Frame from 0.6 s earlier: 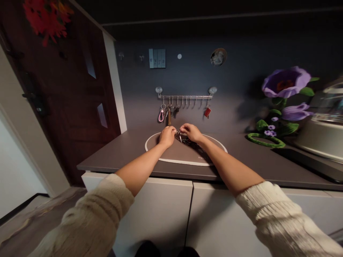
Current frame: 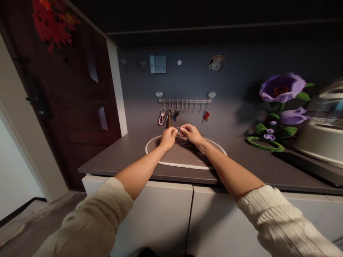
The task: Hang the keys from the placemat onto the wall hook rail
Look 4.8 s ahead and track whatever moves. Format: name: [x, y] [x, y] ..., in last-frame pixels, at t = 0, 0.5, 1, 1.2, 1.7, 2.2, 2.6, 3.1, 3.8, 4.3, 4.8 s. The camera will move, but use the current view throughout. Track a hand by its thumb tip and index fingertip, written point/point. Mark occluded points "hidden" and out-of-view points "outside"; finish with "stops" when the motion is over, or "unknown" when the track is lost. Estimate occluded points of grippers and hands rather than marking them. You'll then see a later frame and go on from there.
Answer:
small bunch of silver keys on a ring: [179, 135] [179, 134] [182, 129] [184, 122] [183, 113] [182, 115] stops
left hand: [177, 131]/[178, 133] [176, 130]/[177, 132] [176, 131]/[177, 133] [175, 132]/[177, 135] [176, 133]/[178, 135] [175, 133]/[177, 135] [175, 133]/[177, 135] [176, 135]/[179, 136] [186, 145]/[185, 145] [184, 144]/[185, 146] [185, 146]/[182, 149]
right hand: [180, 128]/[180, 130] [179, 129]/[181, 130] [184, 123]/[185, 125] [187, 115]/[188, 118] [185, 105]/[183, 107] unknown

